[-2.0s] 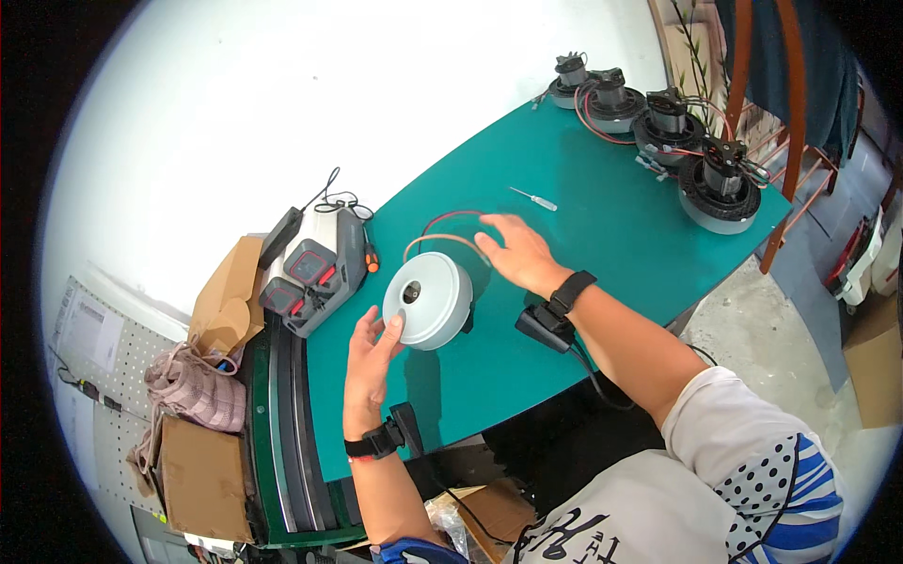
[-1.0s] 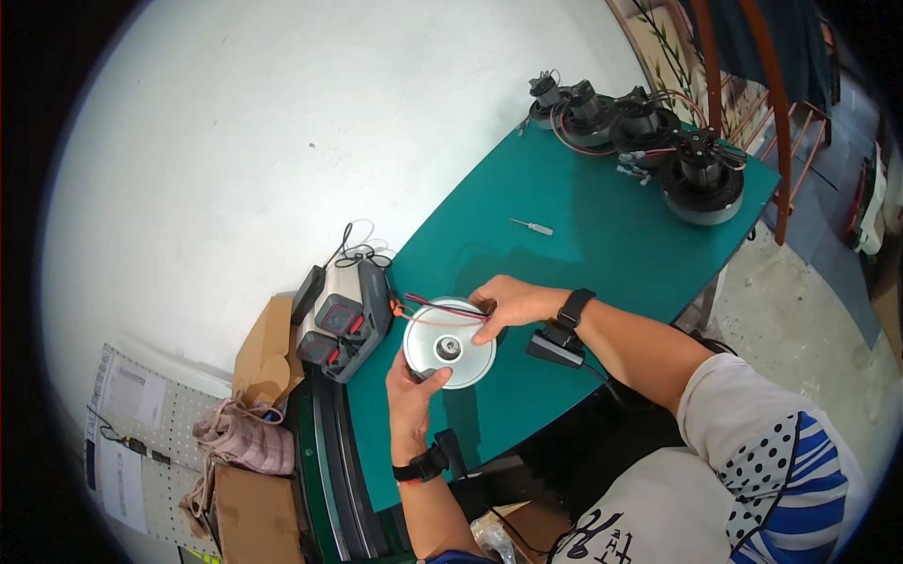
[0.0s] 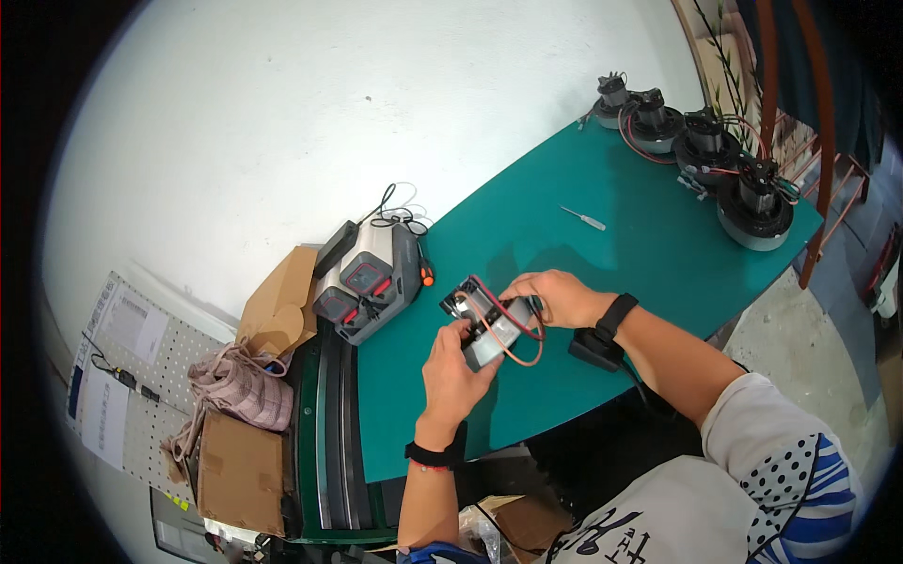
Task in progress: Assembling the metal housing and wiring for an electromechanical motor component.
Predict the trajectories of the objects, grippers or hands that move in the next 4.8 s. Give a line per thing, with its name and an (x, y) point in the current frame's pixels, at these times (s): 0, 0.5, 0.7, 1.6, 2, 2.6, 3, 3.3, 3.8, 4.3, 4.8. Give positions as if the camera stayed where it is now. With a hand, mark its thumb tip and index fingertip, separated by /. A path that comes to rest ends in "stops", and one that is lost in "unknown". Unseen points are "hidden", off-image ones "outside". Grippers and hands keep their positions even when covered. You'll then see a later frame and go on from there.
black and silver vacuum motor with wires: (488, 321) (506, 332) (502, 331) stops
small clear-handled screwdriver: (584, 219) (584, 219) (584, 219) (584, 219) (584, 219) (574, 207) (503, 338) (497, 326) (544, 255) (602, 241) (553, 284)
left hand: (492, 361)/(471, 329) (525, 382)/(508, 346) (522, 382)/(508, 346) (482, 370)/(461, 356) (495, 350)/(484, 302) (492, 326)/(459, 309) stops
right hand: (529, 319)/(510, 297) (542, 304)/(518, 299) (549, 296)/(526, 292) (548, 268)/(544, 233) (555, 273)/(564, 252) (593, 207)/(600, 203) (525, 329)/(521, 320) (508, 325)/(509, 316) (570, 227)/(566, 228) (624, 264)/(613, 250) (572, 259)/(578, 263)

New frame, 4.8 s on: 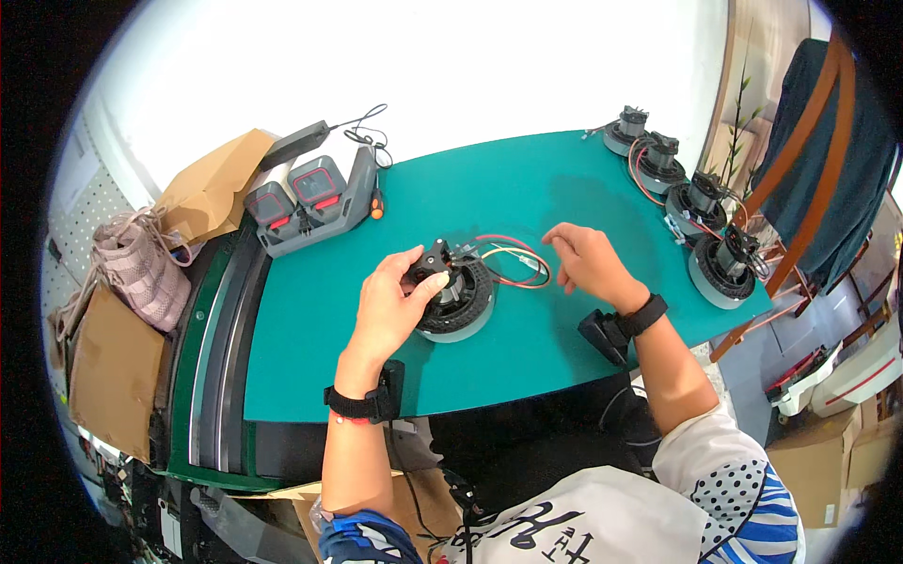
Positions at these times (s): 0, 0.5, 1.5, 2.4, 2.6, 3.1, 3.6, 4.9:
black and silver vacuum motor with wires: (451, 293) (452, 292) (453, 291) (461, 297) (453, 298) (450, 299) (449, 267) (580, 160)
left hand: (444, 279)/(420, 252) (442, 280)/(419, 251) (423, 297)/(418, 290) (399, 332)/(394, 295) (381, 362)/(374, 332) (356, 406)/(336, 378) (357, 406)/(341, 382) (355, 423)/(342, 394)
right hand: (549, 244)/(550, 251) (518, 241)/(521, 261) (469, 234)/(461, 241) (421, 318)/(422, 293) (419, 307)/(402, 280) (422, 300)/(413, 276) (428, 271)/(413, 256) (567, 133)/(574, 119)

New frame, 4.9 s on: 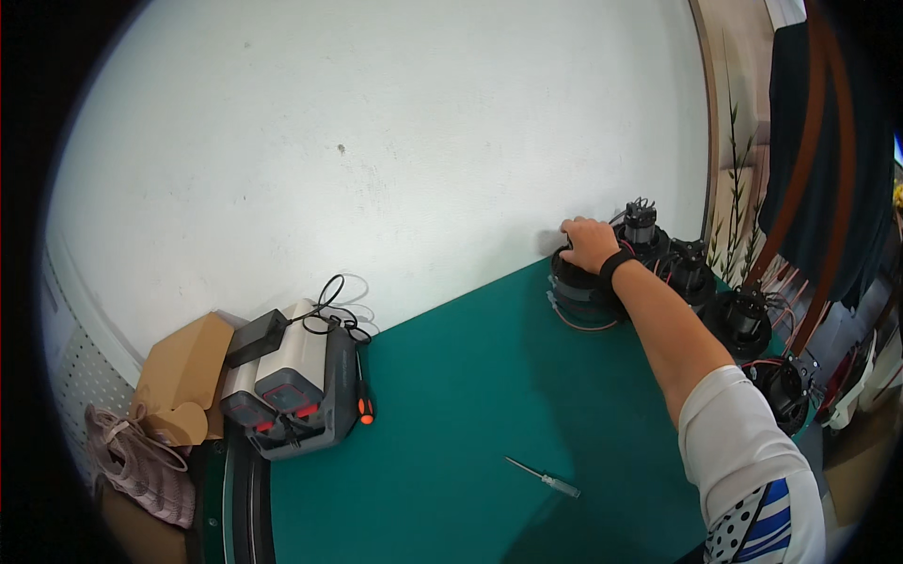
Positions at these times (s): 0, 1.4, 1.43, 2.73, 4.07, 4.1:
black and silver vacuum motor with wires: (587, 286) (584, 265) stops
small clear-handled screwdriver: (545, 478) (545, 478) (545, 478) (546, 421) (551, 410) (547, 413)
right hand: (564, 256)/(568, 234) (556, 363)/(564, 345) (553, 397)/(558, 373) (575, 410)/(559, 399) (579, 396)/(566, 385) (578, 399)/(565, 387)

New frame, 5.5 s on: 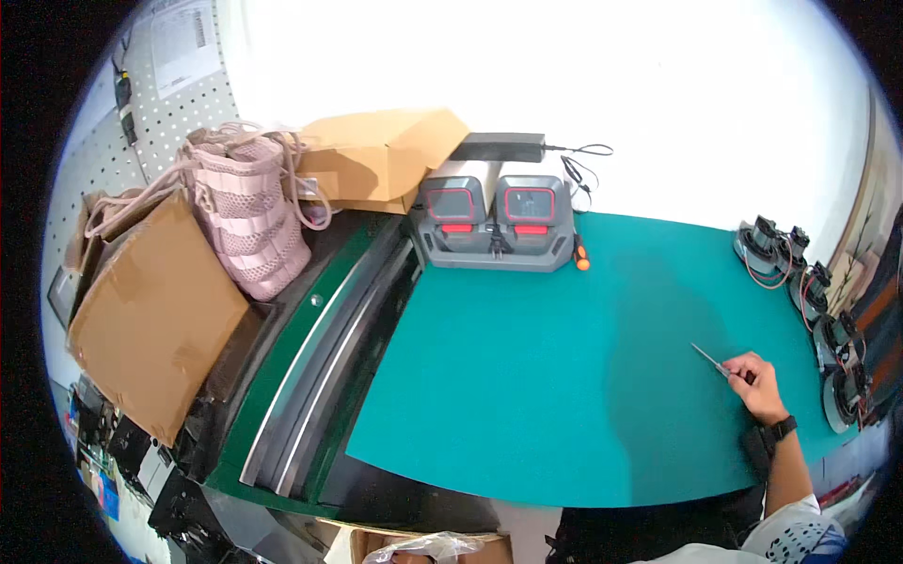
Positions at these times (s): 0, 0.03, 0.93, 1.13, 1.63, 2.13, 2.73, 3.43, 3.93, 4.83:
black and silver vacuum motor with wires: hidden hidden hidden (425, 563) (738, 434) (728, 412) (721, 411) (709, 406) stops
small clear-handled screwdriver: (717, 365) (717, 364) (726, 366) (726, 368) (719, 370) (721, 371) (754, 354) (769, 355) stops
left hand: (422, 560)/(398, 546) (422, 560)/(398, 546) outside outside (708, 433)/(697, 389) (705, 405)/(692, 365) (691, 435)/(665, 373) (680, 433)/(655, 390) (667, 425)/(654, 382) (635, 390)/(635, 374)
right hand: (733, 380)/(729, 371) (733, 381)/(729, 371) (720, 380)/(717, 371) (715, 378)/(712, 369) (702, 378)/(699, 365) (698, 375)/(694, 361) (729, 357)/(735, 345) (721, 355)/(720, 343) (723, 374)/(724, 329) (763, 342)/(749, 317)

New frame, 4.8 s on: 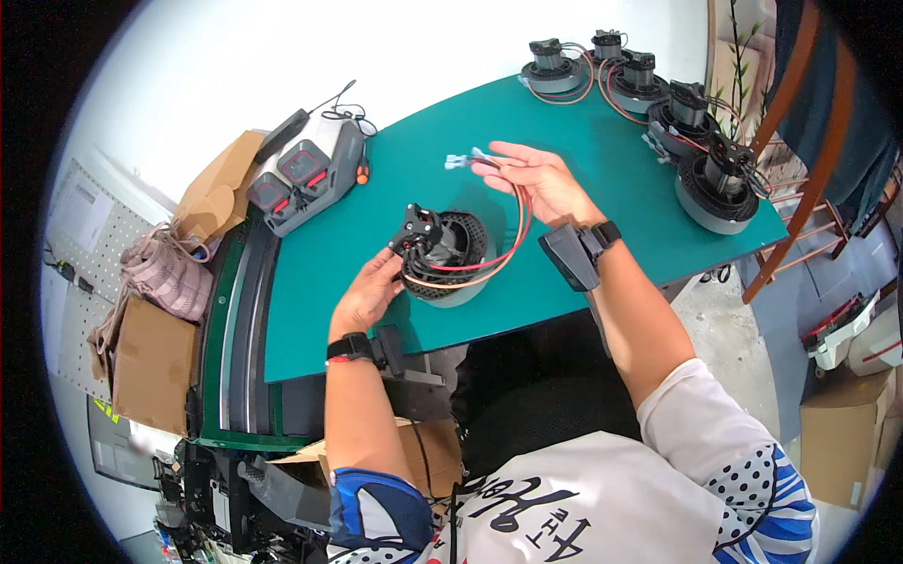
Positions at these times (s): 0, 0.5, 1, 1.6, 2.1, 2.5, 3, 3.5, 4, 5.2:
black and silver vacuum motor with wires: (442, 254) (442, 254) (447, 253) (450, 251) (429, 224) (433, 221) (428, 222) (421, 221) (424, 215) (438, 193)
left hand: (400, 259)/(408, 245) (400, 258)/(410, 249) (407, 252)/(420, 245) (409, 254)/(424, 258) (416, 253)/(413, 260) (420, 254)/(403, 211) (436, 261)/(391, 228) (440, 278)/(412, 240) (407, 258)/(407, 227) (436, 194)/(414, 165)
right hand: (505, 163)/(496, 146) (501, 178)/(482, 153) (480, 204)/(480, 174) (481, 195)/(479, 187) (474, 207)/(488, 191) (484, 234)/(489, 199) (490, 214)/(489, 166) (493, 224)/(489, 192) (489, 230)/(486, 207) (468, 211)/(485, 181)

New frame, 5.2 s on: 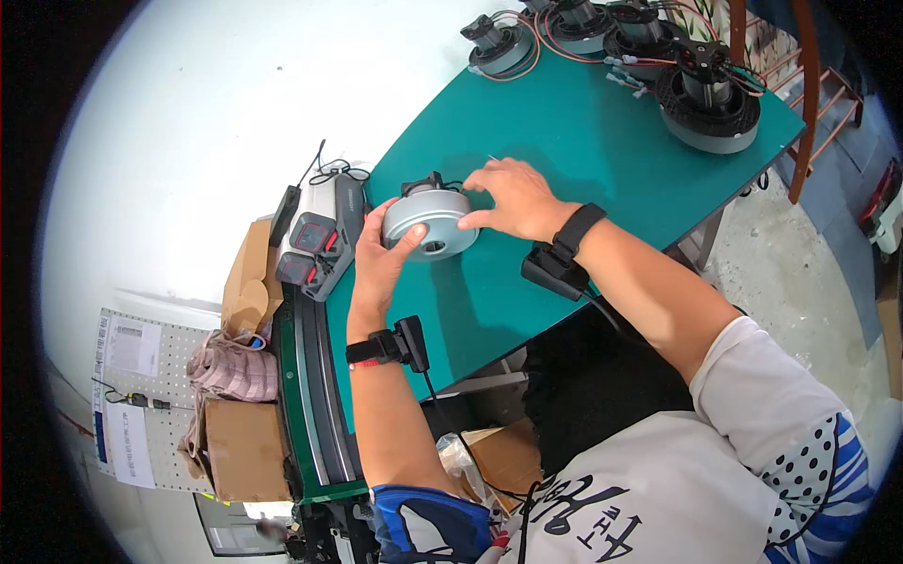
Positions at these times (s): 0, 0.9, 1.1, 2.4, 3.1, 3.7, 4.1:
small clear-handled screwdriver: (495, 161) (449, 171) (452, 205) (446, 220) (448, 216) (513, 153) (525, 158)
left hand: (425, 226)/(400, 203) (419, 217)/(392, 221) (422, 214)/(393, 217) (397, 202)/(380, 207) (399, 204)/(382, 209) (399, 205)/(381, 210) (417, 210)/(396, 205)
right hand: (466, 227)/(472, 189) (475, 155)/(485, 160) (463, 176)/(485, 185) (445, 194)/(449, 202) (447, 197)/(449, 206) (523, 156)/(517, 147) (468, 212)/(464, 165)

